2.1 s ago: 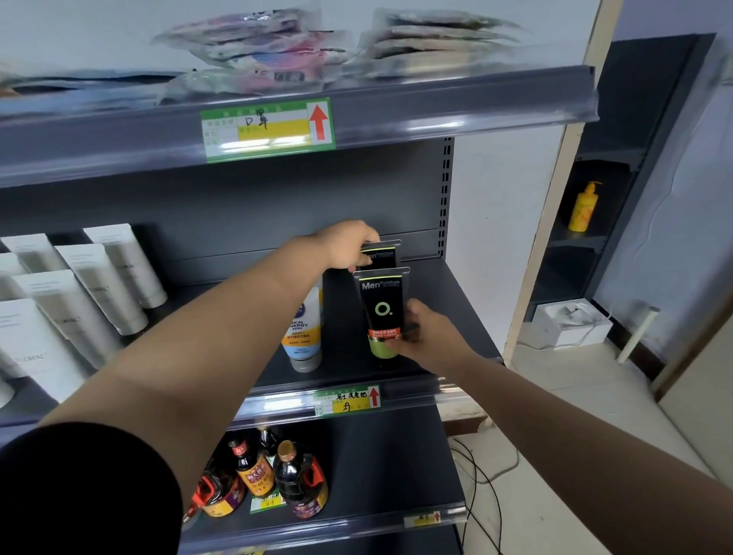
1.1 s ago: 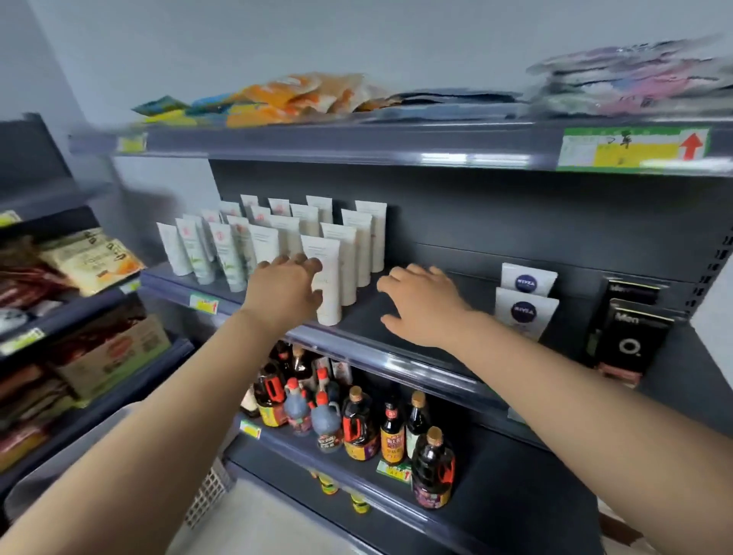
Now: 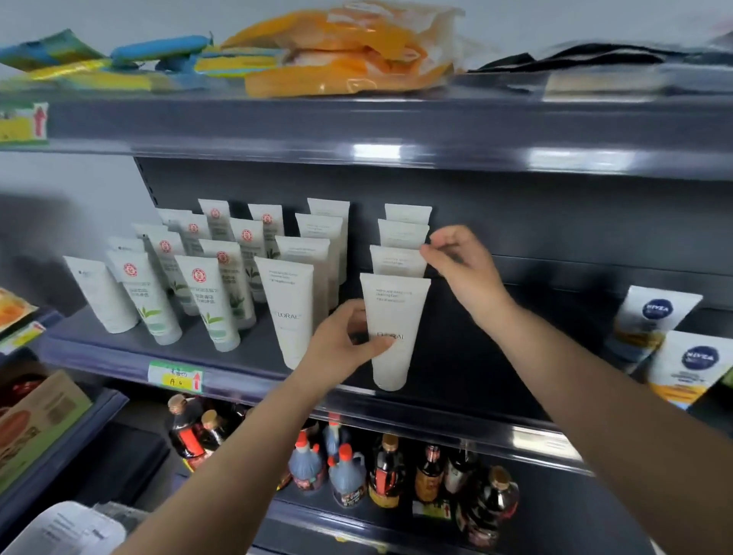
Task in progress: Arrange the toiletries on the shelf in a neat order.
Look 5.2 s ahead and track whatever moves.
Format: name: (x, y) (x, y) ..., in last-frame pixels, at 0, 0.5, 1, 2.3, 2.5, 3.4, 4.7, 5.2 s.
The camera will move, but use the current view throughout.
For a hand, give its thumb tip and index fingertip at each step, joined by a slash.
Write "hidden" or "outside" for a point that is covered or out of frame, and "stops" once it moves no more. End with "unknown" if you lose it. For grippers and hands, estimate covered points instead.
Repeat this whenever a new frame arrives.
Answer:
left hand: (392, 337)/(381, 308) (381, 336)/(382, 311) (387, 335)/(387, 309) (380, 301)/(378, 284) (376, 290)/(356, 253) (291, 292)/(284, 289) (286, 299)/(284, 292) (301, 239)/(310, 229)
right hand: (417, 248)/(427, 242) (399, 277)/(393, 261) (403, 279)/(395, 264) (417, 247)/(412, 238) (418, 229)/(416, 219) (374, 311)/(382, 302) (373, 315)/(385, 304) (375, 237)/(380, 235)

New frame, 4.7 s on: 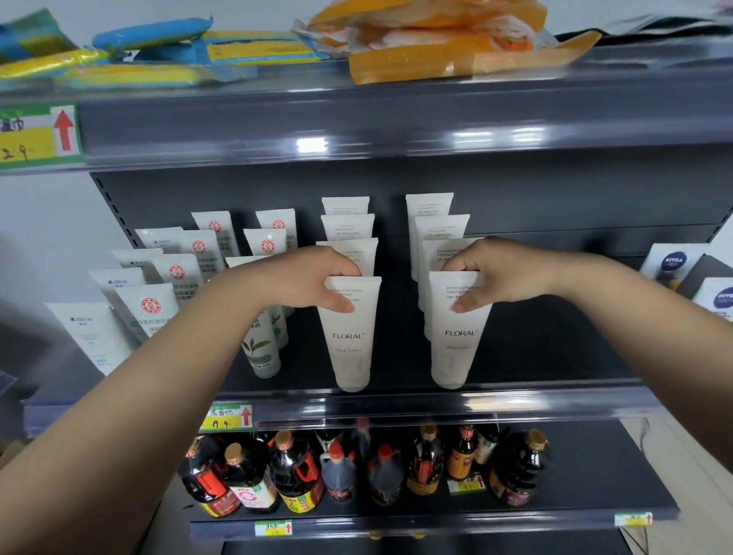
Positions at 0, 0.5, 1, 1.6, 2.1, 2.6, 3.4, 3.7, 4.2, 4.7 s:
white Floral cleanser tube: (348, 227) (348, 227) (348, 227) (348, 227) (348, 227) (348, 227) (348, 227) (352, 234) (356, 237) (359, 239)
left hand: (353, 308)/(345, 301) (365, 242)/(369, 230) (351, 274)/(340, 261) (350, 276)/(348, 271) (348, 275)/(348, 272) (348, 276)/(342, 273) (361, 215)/(363, 197) (355, 235)/(355, 215) (349, 247)/(359, 241) (352, 252)/(356, 252)
right hand: (450, 309)/(455, 296) (442, 229)/(447, 227) (446, 268)/(454, 267) (448, 274)/(454, 278) (448, 275)/(452, 281) (447, 269)/(455, 271) (434, 210)/(435, 202) (436, 238)/(436, 222) (444, 245)/(441, 245) (445, 247)/(445, 250)

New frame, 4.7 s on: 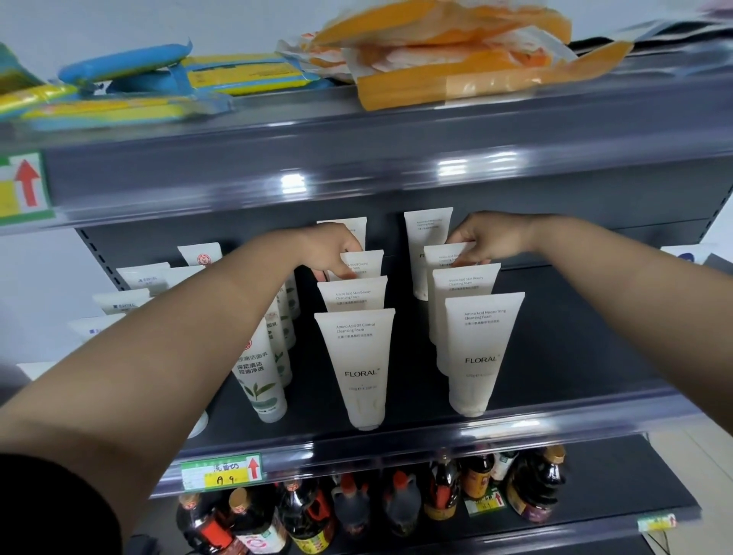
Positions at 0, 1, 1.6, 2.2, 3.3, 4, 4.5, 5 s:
white Floral cleanser tube: (353, 229) (350, 235) (351, 237) (365, 241) (350, 242) stops
left hand: (356, 278)/(360, 278) (348, 227)/(349, 204) (347, 239)/(347, 232) (360, 249)/(362, 247) (240, 250)/(238, 238) (136, 355)/(141, 309) (152, 372)/(140, 355) (147, 378)/(159, 352)
right hand: (452, 265)/(452, 268) (432, 224)/(429, 202) (436, 223)/(430, 217) (443, 237)/(438, 238) (327, 231)/(331, 219) (220, 343)/(211, 305) (235, 360)/(239, 342) (232, 371)/(233, 355)

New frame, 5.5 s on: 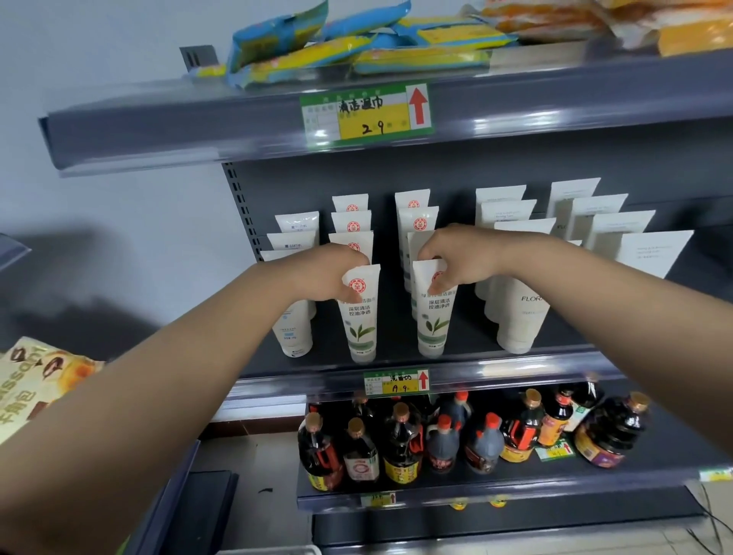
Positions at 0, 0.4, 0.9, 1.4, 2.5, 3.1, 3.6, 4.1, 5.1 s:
green tea cleanser tube: (412, 199) (412, 199) (412, 199) (412, 199) (412, 199) (412, 199) (412, 199) (412, 199) (413, 216)
green tea cleanser tube: (352, 221) (352, 221) (352, 221) (352, 221) (356, 230) (356, 235) (358, 239) (359, 236) (351, 240)
green tea cleanser tube: (350, 203) (350, 203) (350, 203) (350, 203) (350, 203) (350, 203) (350, 203) (350, 203) (353, 221)
left hand: (364, 296)/(362, 282) (372, 249)/(366, 238) (359, 255)/(353, 250) (358, 264)/(349, 262) (356, 218)/(360, 201) (356, 236)/(349, 228) (356, 246)/(354, 248) (368, 237)/(361, 240) (353, 217)/(351, 211)
right hand: (427, 292)/(446, 274) (412, 225)/(415, 220) (432, 252)/(443, 246) (426, 259)/(435, 258) (411, 215)/(413, 206) (417, 232)/(419, 228) (419, 241)/(420, 239) (407, 236)/(412, 236) (412, 212)/(407, 202)

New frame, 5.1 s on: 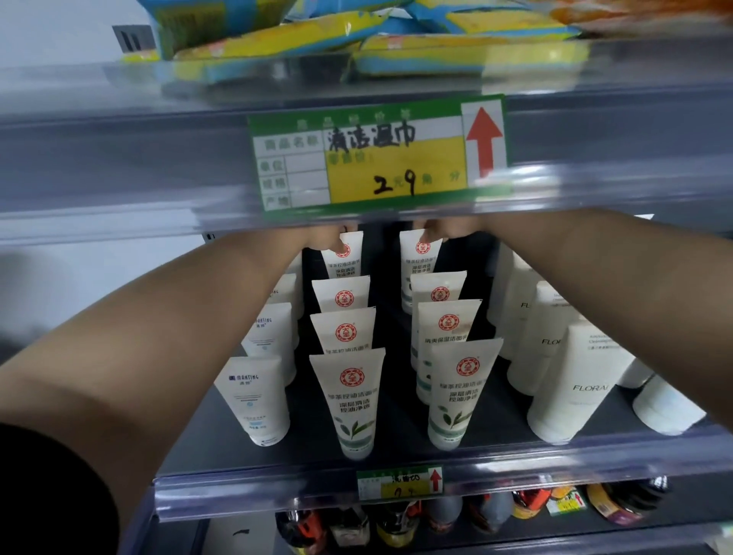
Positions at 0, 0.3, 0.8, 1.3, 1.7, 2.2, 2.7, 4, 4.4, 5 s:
white Manting tube with blue logo: (257, 399) (257, 399) (257, 399) (257, 399) (257, 399) (257, 399) (257, 399) (255, 399) (253, 406) (251, 416)
white Manting tube with blue logo: (271, 332) (271, 332) (271, 332) (271, 332) (271, 332) (271, 332) (271, 332) (245, 329) (247, 340) (251, 348)
left hand: (345, 251)/(342, 242) (345, 260)/(346, 254) (344, 266)/(345, 260) (341, 269)/(346, 263) (343, 269)/(347, 264) (342, 269)/(348, 265) (323, 233)/(327, 240) (232, 388)/(250, 366) (232, 395)/(250, 371) (227, 406)/(245, 379)
right hand: (418, 246)/(410, 231) (425, 250)/(420, 250) (429, 255)/(425, 256) (427, 254)/(423, 256) (427, 257)/(425, 260) (425, 261)/(424, 262) (412, 209)/(406, 201) (277, 311)/(282, 305) (281, 318)/(279, 305) (271, 335)/(278, 331)

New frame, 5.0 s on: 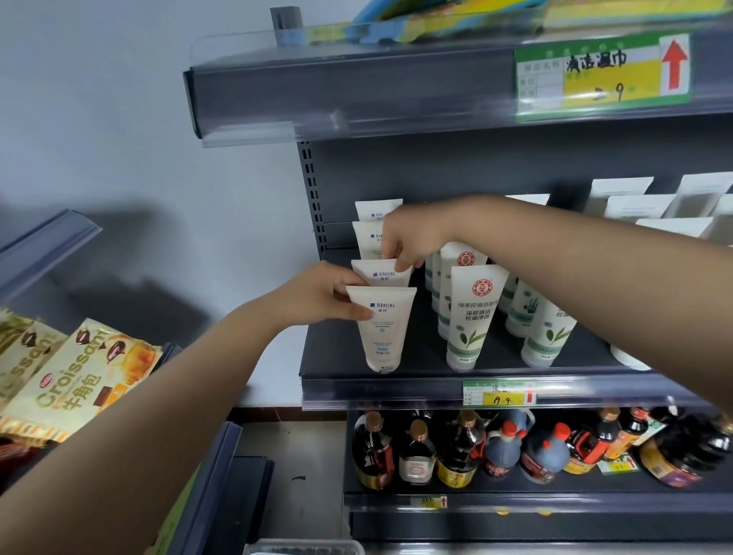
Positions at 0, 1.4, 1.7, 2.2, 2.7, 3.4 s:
white Manting tube with blue logo: (369, 239) (386, 250) (387, 252) stops
white Manting tube with blue logo: (376, 211) (380, 215) (381, 216) (380, 225) (384, 231) (385, 231)
left hand: (369, 315)/(378, 298) (362, 233)/(366, 227) (364, 236)/(367, 229) (361, 246)/(369, 235) (364, 252)/(370, 242) (365, 253)/(372, 243)
right hand: (395, 265)/(396, 265) (391, 209)/(385, 193) (395, 208)/(388, 209) (395, 212)/(384, 217) (401, 220)/(391, 224) (403, 221)/(393, 227)

